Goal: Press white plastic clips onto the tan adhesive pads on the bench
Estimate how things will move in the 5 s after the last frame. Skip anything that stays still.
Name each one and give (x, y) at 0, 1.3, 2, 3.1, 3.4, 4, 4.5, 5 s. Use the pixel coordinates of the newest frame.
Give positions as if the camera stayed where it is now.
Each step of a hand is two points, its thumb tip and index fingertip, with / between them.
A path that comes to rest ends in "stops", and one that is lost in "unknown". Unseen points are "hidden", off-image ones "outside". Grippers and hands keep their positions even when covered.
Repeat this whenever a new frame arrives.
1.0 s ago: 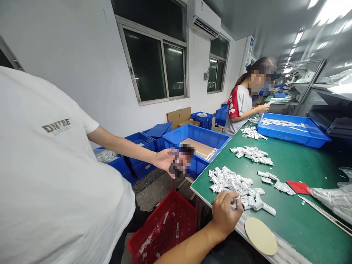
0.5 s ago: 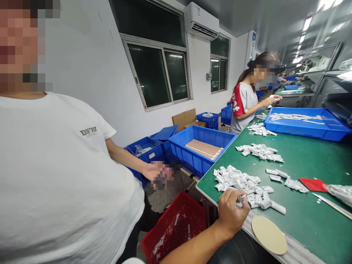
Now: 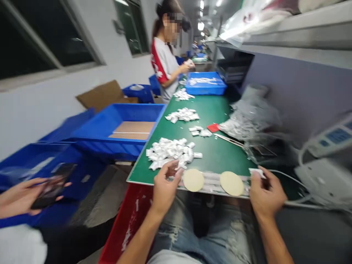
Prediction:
white plastic clip: (179, 166) (188, 181) (183, 166) (188, 190) (187, 199) (184, 189) (169, 153) hidden
white plastic clip: (256, 173) (237, 192) hidden (246, 199) (241, 205) (225, 190) (216, 181) hidden
left hand: (183, 172)/(182, 165) (192, 184)/(193, 182) (187, 166)/(184, 161) (189, 188)/(188, 184) (188, 189)/(188, 186) (186, 190)/(186, 186) (176, 150)/(177, 150) (185, 139)/(186, 135)
right hand: (264, 179)/(264, 171) (237, 187)/(234, 184) unknown

